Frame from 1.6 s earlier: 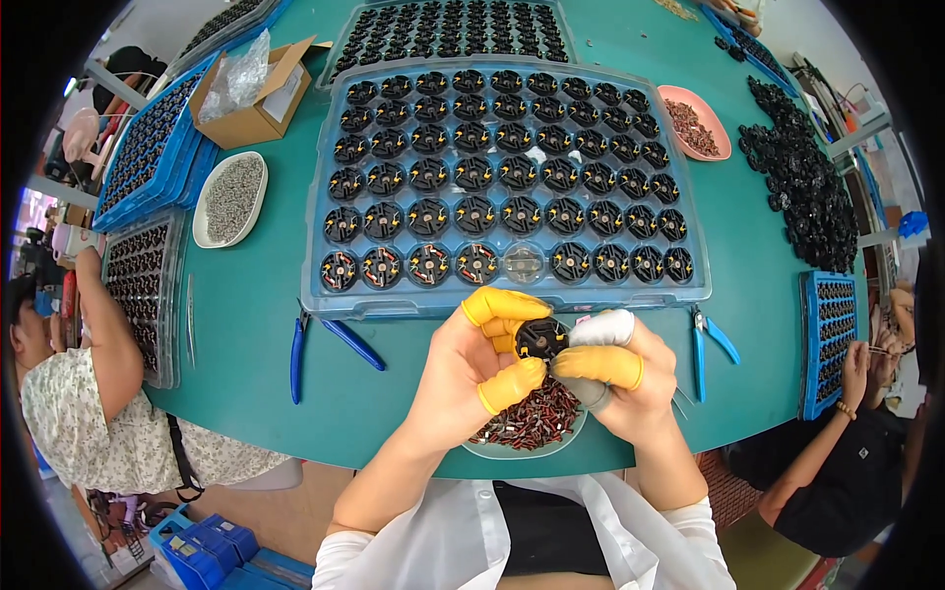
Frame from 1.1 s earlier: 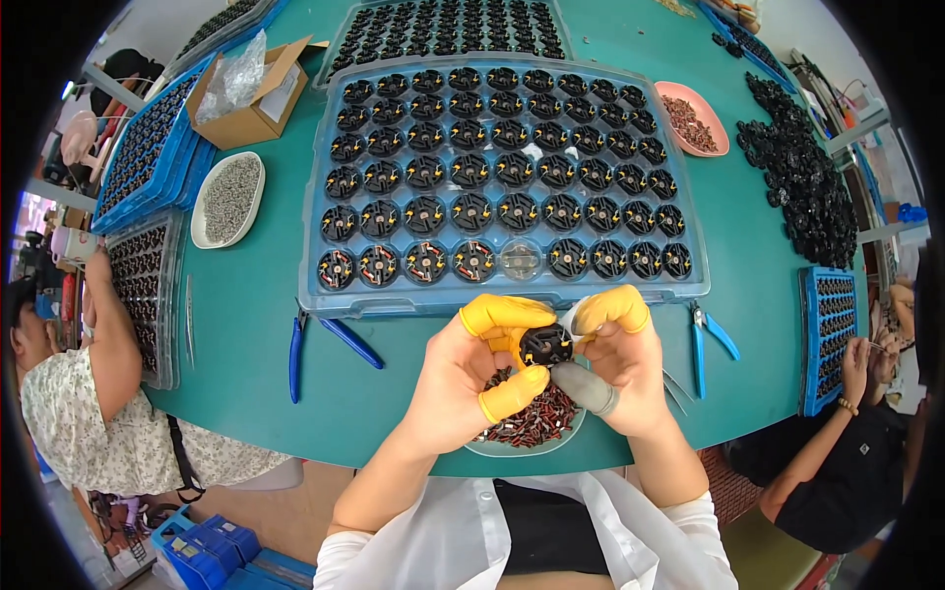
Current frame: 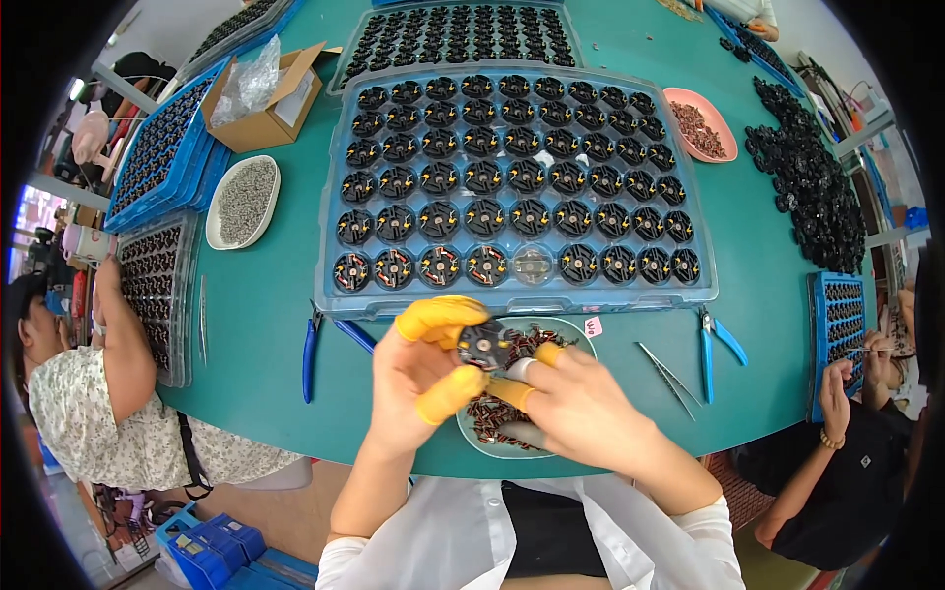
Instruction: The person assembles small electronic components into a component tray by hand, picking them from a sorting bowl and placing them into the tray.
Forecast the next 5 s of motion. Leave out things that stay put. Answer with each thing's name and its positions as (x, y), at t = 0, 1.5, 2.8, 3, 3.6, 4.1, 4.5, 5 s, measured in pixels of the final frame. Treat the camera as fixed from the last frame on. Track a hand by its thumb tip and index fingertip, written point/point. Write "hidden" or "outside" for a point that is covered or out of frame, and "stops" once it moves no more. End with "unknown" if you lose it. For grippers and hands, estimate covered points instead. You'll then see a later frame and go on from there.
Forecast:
round black plastic brush holder: (484, 345) (513, 361) (551, 361) (548, 364) (540, 361) (548, 364) (543, 370) (554, 375)
left hand: (491, 383)/(471, 299) (506, 395)/(507, 324) (545, 398)/(543, 325) (545, 400)/(549, 329) (550, 389)/(540, 329) (555, 391)/(547, 333) (562, 397)/(547, 341) (548, 411)/(551, 352)
right hand: (522, 417)/(517, 396) (576, 385)/(598, 360) (578, 399)/(575, 380) (576, 404)/(565, 383) (565, 398)/(574, 383) (571, 395)/(585, 362) (559, 408)/(587, 364) (569, 399)/(595, 370)

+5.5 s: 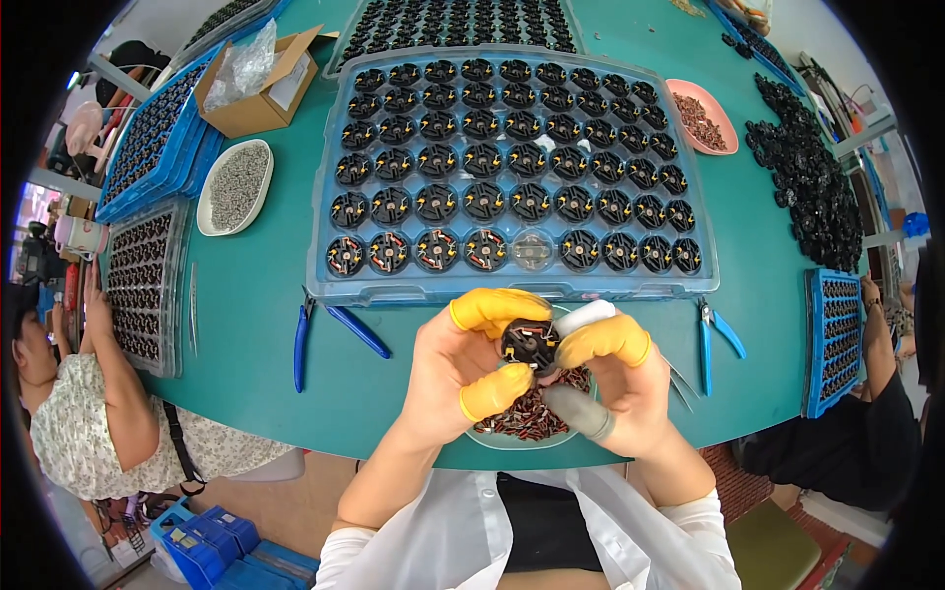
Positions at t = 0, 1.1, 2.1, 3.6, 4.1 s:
round black plastic brush holder: (529, 344) (519, 336) (532, 328) (502, 265) (538, 248)
left hand: (532, 379)/(536, 308) (530, 363)/(515, 301) (547, 359)/(520, 294) (521, 301)/(496, 239) (505, 263)/(515, 220)
right hand: (549, 397)/(570, 360) (544, 367)/(562, 343) (558, 352)/(571, 336) (530, 407)/(530, 382) (519, 415)/(503, 395)

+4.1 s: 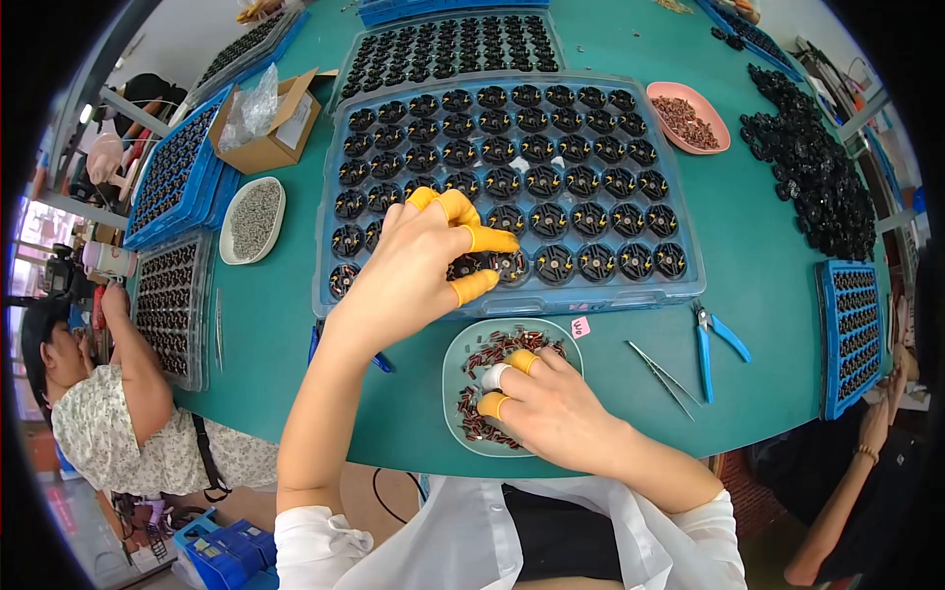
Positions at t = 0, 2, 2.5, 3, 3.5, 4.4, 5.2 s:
round black plastic brush holder: (505, 220) (510, 368) (519, 377) (508, 369) (512, 372) (527, 385) (505, 366)
left hand: (484, 281)/(490, 241) (501, 395)/(514, 336) (528, 409)/(530, 342) (519, 398)/(516, 332) (526, 395)/(515, 343) (526, 414)/(530, 356) (507, 396)/(515, 333)
right hand: (509, 424)/(493, 405) (537, 393)/(535, 372) (544, 404)/(541, 382) (534, 408)/(534, 390) (546, 398)/(558, 366) (534, 414)/(559, 363) (530, 397)/(541, 374)

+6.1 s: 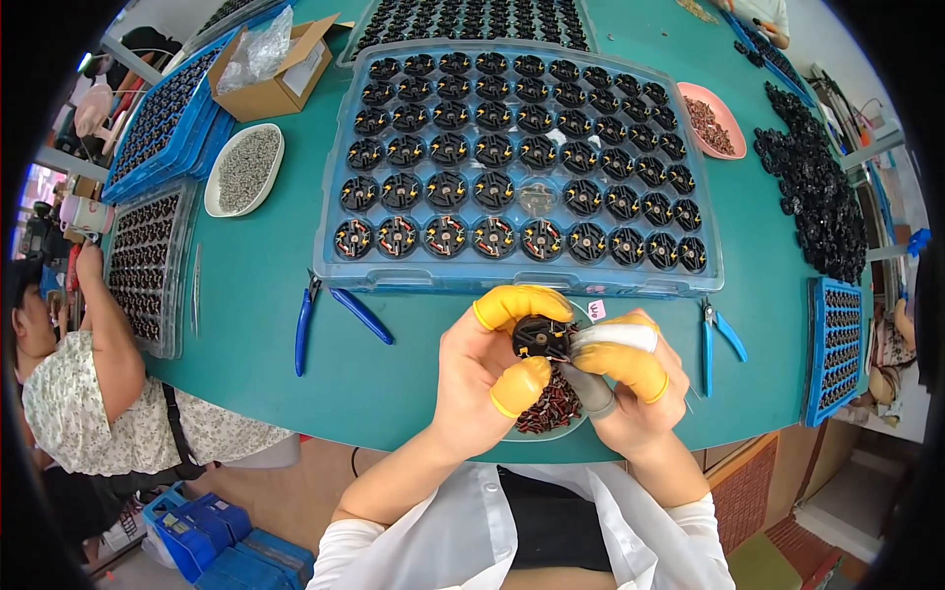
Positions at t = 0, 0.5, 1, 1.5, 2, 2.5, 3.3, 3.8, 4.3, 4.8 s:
round black plastic brush holder: (540, 339) (544, 344) (554, 343) (554, 351) (555, 355) (540, 346) (518, 342) (485, 335) (518, 340) (536, 348)
left hand: (552, 367)/(554, 309) (552, 371)/(563, 308) (554, 381)/(551, 311) (554, 392)/(557, 315) (550, 393)/(560, 325) (540, 391)/(544, 309) (535, 384)/(529, 313) (480, 366)/(471, 284) (524, 380)/(515, 304) (532, 376)/(541, 310)
right hand: (559, 370)/(582, 352) (562, 372)/(580, 351) (577, 378)/(606, 327) (572, 381)/(581, 354) (581, 394)/(560, 371) (540, 404)/(530, 387) (569, 384)/(569, 365) (561, 372)/(570, 353) (580, 405)/(584, 388) (571, 379)/(573, 351)

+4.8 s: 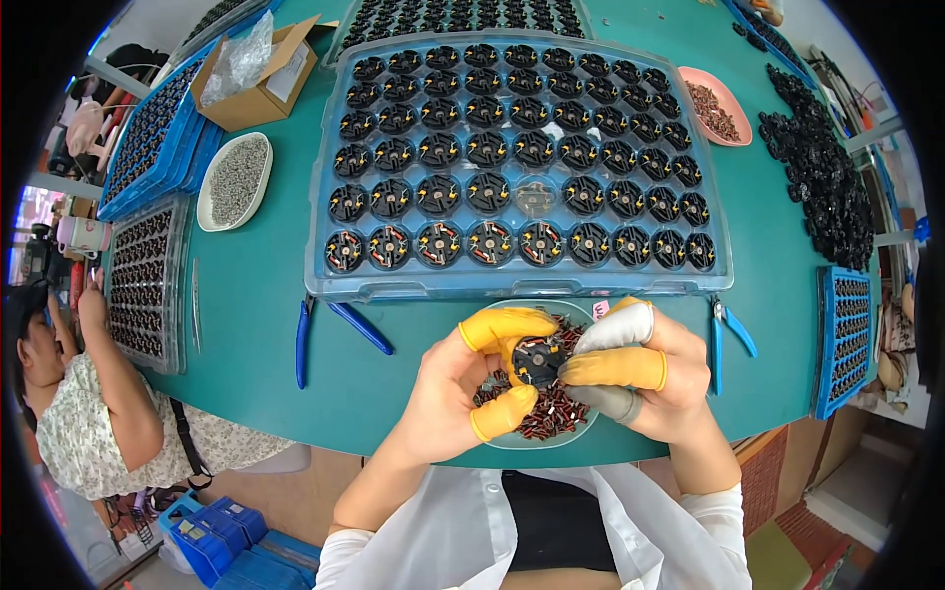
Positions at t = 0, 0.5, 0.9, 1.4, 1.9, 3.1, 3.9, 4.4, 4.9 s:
round black plastic brush holder: (537, 361) (551, 368) (543, 357) (529, 349) (537, 353) (547, 373) (524, 357) (529, 348) (529, 335)
left hand: (534, 390)/(542, 321) (548, 398)/(560, 332) (539, 387)/(551, 322) (544, 380)/(533, 320) (551, 382)/(540, 326) (541, 406)/(554, 348) (538, 385)/(533, 330) (535, 380)/(534, 317) (545, 364)/(527, 299)
right hand: (575, 391)/(575, 365) (572, 398)/(569, 376) (575, 392)/(561, 374) (566, 388)/(566, 363) (576, 364)/(584, 355) (556, 391)/(579, 368) (548, 385)/(561, 364) (551, 390)/(565, 365) (555, 362)/(577, 336)

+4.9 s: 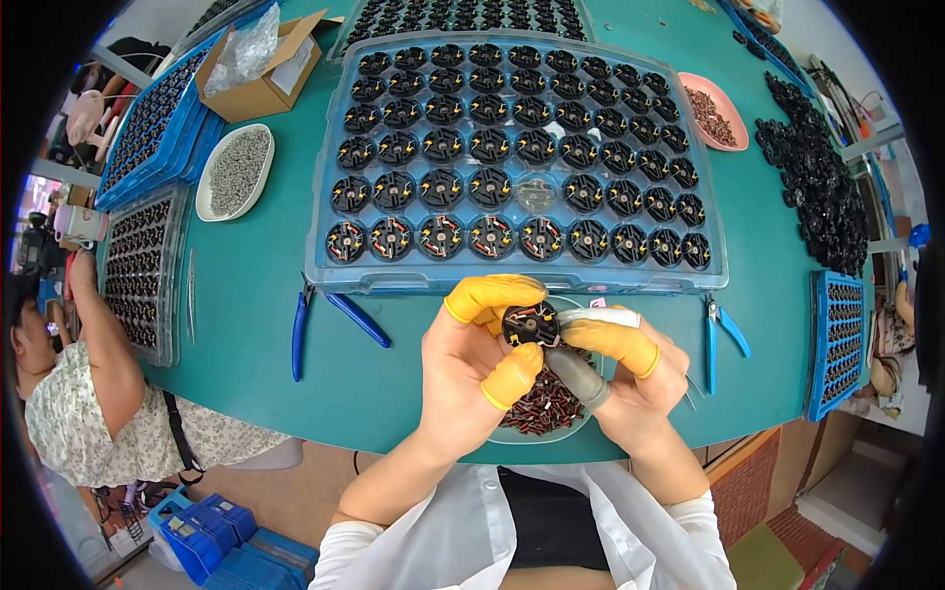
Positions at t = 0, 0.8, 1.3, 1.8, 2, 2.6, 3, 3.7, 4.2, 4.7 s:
round black plastic brush holder: (530, 326) (542, 341) (547, 350) (533, 372) (458, 336) (538, 193) stops
round black plastic brush holder: (489, 186) (489, 186) (489, 186) (489, 186) (489, 186) (489, 186) (489, 186) (486, 192) (450, 255) (527, 352)
left hand: (546, 354)/(529, 291) (546, 371)/(550, 308) (554, 389)/(554, 321) (532, 401)/(540, 341) (470, 379)/(454, 299) (538, 206)/(523, 157) (524, 211)/(532, 173) (486, 204)/(466, 165) (463, 293)/(450, 218) (523, 394)/(528, 317)
right hand: (555, 354)/(577, 329) (555, 378)/(575, 357) (566, 385)/(595, 332) (556, 391)/(576, 350) (528, 393)/(525, 367) (528, 401)/(512, 383) (526, 389)/(517, 367) (530, 395)/(531, 376) (552, 380)/(548, 360) (583, 358)/(596, 332)

